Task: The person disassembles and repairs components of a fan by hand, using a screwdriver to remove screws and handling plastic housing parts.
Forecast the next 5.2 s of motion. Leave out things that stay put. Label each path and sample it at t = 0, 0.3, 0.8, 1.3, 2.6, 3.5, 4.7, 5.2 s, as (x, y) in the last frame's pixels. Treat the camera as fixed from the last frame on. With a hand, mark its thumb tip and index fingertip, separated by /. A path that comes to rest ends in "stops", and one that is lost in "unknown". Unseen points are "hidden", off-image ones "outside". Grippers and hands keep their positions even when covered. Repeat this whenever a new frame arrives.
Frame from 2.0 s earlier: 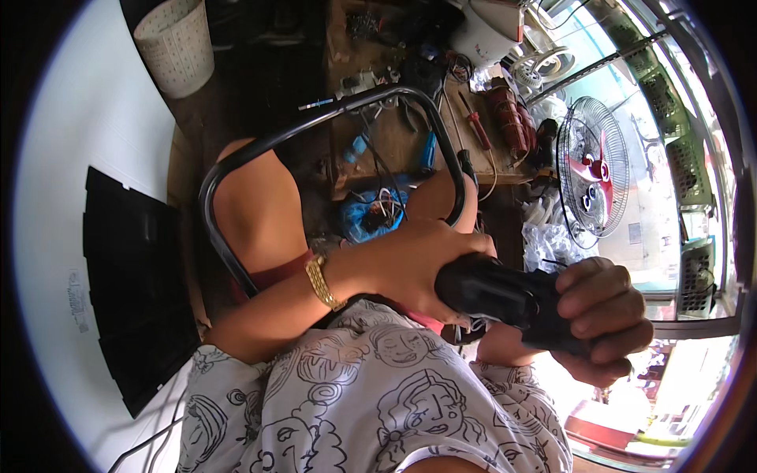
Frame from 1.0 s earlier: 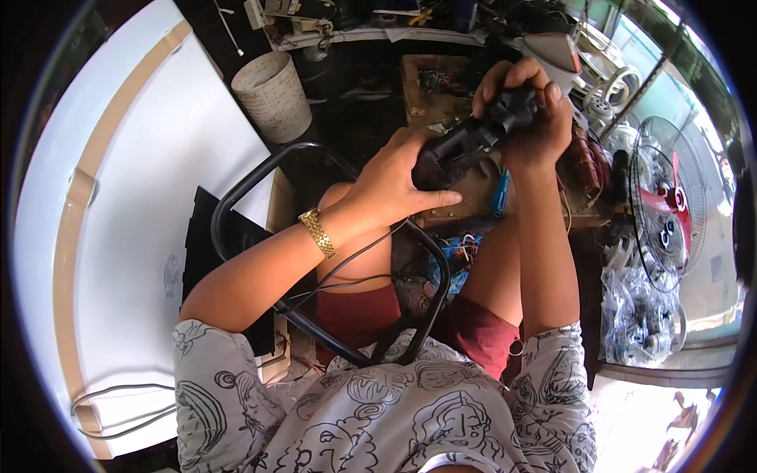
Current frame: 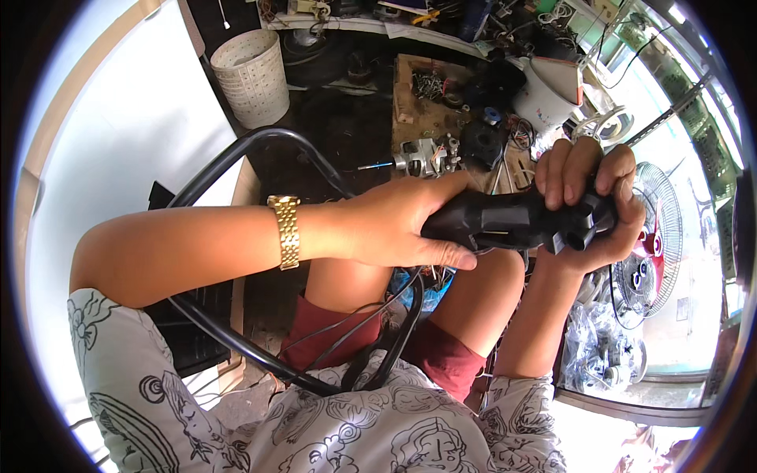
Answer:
black fan stand with plastic neck housing and tubular base: (485, 221) (481, 230) (473, 234) (419, 169) (407, 170) (427, 174) (459, 183) (480, 194)
long screwdriver with dark teal handle: (507, 175) (507, 175) (507, 175) (507, 175) (504, 330) (538, 358) (708, 289) (573, 99)
left hand: (465, 269)/(470, 207) (457, 277)/(464, 213) (449, 281)/(459, 217) (400, 230)/(424, 153) (420, 241)/(401, 168) (431, 215)/(414, 180) (446, 187)/(460, 165) (461, 194)/(470, 168)
right hand: (635, 195)/(604, 189) (627, 217)/(597, 210) (604, 213)/(573, 208) (519, 194)/(527, 188) (536, 409)/(535, 375) (555, 421)/(547, 380) (668, 318)/(694, 255) (517, 119)/(518, 105)

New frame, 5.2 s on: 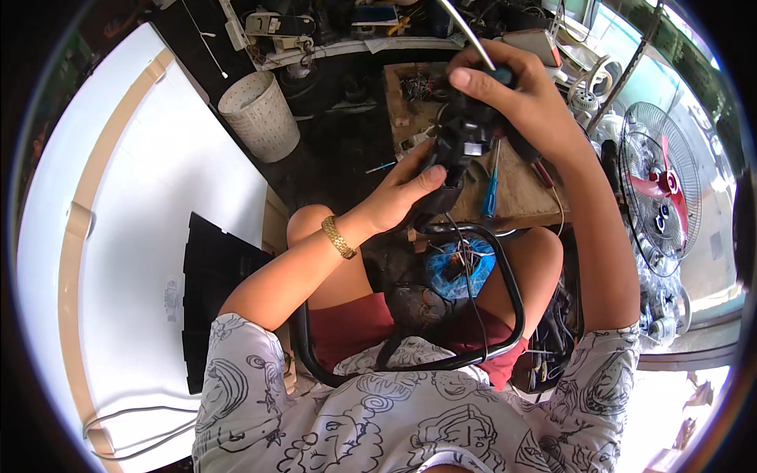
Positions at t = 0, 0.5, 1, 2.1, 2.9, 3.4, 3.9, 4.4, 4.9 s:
black fan stand with plastic neck housing and tubular base: (452, 160) (447, 148) (448, 137) (451, 154) (449, 151) (449, 160) (455, 155) (456, 165) (424, 146)
long screwdriver with dark teal handle: (483, 53) (471, 52) (460, 54) (478, 62) (509, 172) (518, 180) stops
left hand: (437, 165)/(449, 144) (460, 76)/(475, 84) (443, 85)/(466, 82) (460, 118)/(465, 88) (415, 126)/(444, 123) (494, 92)/(487, 116) (473, 106)/(479, 90) (440, 110)/(437, 127) (408, 66)/(419, 100)
right hand: (449, 87)/(458, 77) (458, 93)/(471, 80) (449, 89)/(446, 76) (461, 107)/(467, 93) (519, 182)/(520, 180) (523, 105)/(520, 99) (469, 79)/(455, 95) (477, 155)/(434, 113) (402, 186)/(409, 137)

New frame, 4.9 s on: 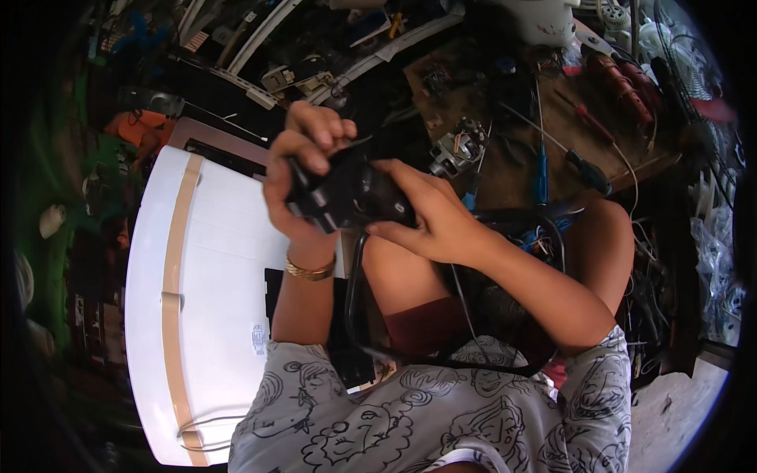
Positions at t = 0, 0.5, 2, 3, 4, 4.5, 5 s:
black fan stand with plastic neck housing and tubular base: (364, 199) (290, 202) (448, 291) (420, 298) (441, 312) (443, 345) (442, 347)
left hand: (272, 167)/(314, 177) (204, 150)/(218, 186) (407, 131)/(455, 174) (373, 165)/(425, 143) (490, 339)/(450, 227) (486, 360)/(457, 266) (473, 357)/(475, 292)
right hand: (378, 232)/(374, 179) (311, 226)/(312, 163) (348, 290)/(432, 18) (376, 276)/(347, 87) (372, 249)/(386, 239) (393, 341)/(419, 318) (381, 382)/(425, 343)

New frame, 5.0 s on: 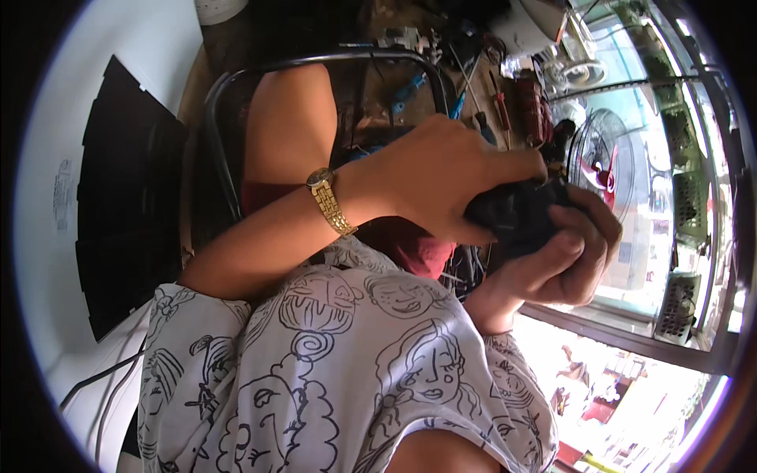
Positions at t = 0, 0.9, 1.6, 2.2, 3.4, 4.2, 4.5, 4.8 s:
black fan stand with plastic neck housing and tubular base: (511, 215) (525, 195) (524, 212) (525, 214) (538, 226) (523, 242) stops
left hand: (482, 237)/(525, 176) (523, 233)/(525, 166) (516, 243)/(524, 198) (518, 249)/(517, 203) (520, 249)/(536, 198) (519, 275)/(533, 224) (517, 270)/(530, 224) (501, 272)/(505, 226)
right hand: (573, 232)/(562, 202) (579, 139)/(553, 141) (577, 192)/(556, 185) (581, 189)/(565, 183) (587, 203)/(565, 195) (595, 263)/(571, 254) (590, 257)/(569, 240) (550, 270)/(550, 214)

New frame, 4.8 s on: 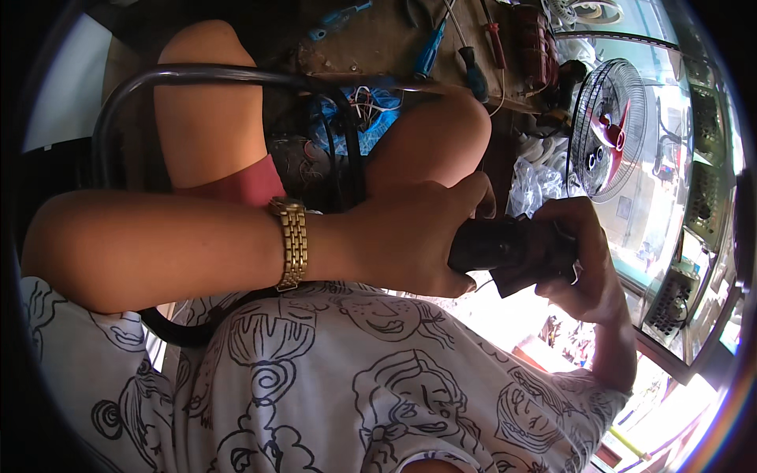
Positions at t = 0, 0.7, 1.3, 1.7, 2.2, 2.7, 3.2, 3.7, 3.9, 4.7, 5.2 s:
black fan stand with plastic neck housing and tubular base: (503, 248) (496, 254) (494, 282) (496, 283) (500, 276) (513, 252) (508, 230) (499, 223) (492, 235) (478, 270) (488, 262)
left hand: (464, 284)/(477, 219) (464, 282)/(474, 226) (460, 294)/(491, 253) (461, 298)/(481, 250) (464, 291)/(478, 247) (481, 274)/(499, 216) (479, 252)/(499, 193) (479, 264)/(484, 195) (473, 276)/(475, 203) (453, 300)/(464, 240) (464, 292)/(474, 237)
right hand: (526, 295)/(542, 212) (535, 236)/(526, 217) (543, 281)/(552, 254) (546, 267)/(516, 237) (539, 239)/(498, 215) (564, 218)/(540, 173) (597, 235)/(558, 217) (577, 173)/(544, 180) (580, 210)/(544, 202) (548, 305)/(526, 286) (573, 267)/(537, 254)

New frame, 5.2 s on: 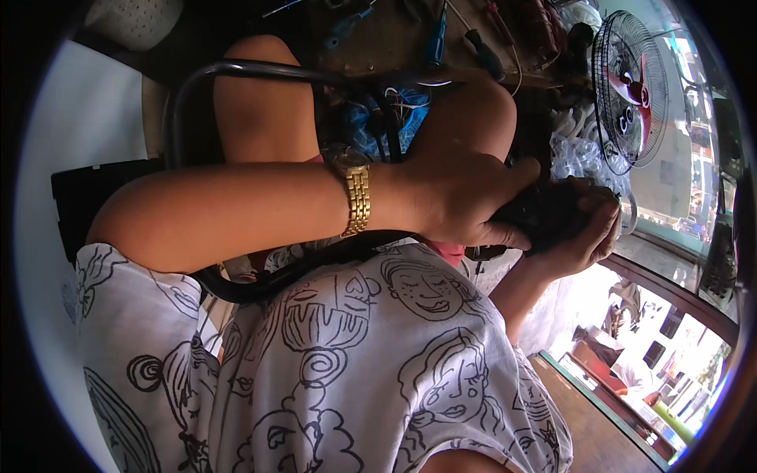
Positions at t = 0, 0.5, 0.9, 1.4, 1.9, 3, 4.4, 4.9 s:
black fan stand with plastic neck housing and tubular base: (532, 215) (529, 220) (517, 218) (550, 213) (568, 192) (562, 172) outside (569, 64)
left hand: (515, 249)/(515, 193) (505, 255)/(514, 190) (487, 268)/(512, 208) (513, 256)/(555, 160) (545, 245)/(573, 121) unknown
right hand: (614, 207)/(578, 202) (618, 211)/(583, 202) (609, 222)/(579, 192) (671, 259)/(635, 201) (699, 256)/(668, 181) (684, 193)/(637, 132) (667, 144)/(648, 80) unknown

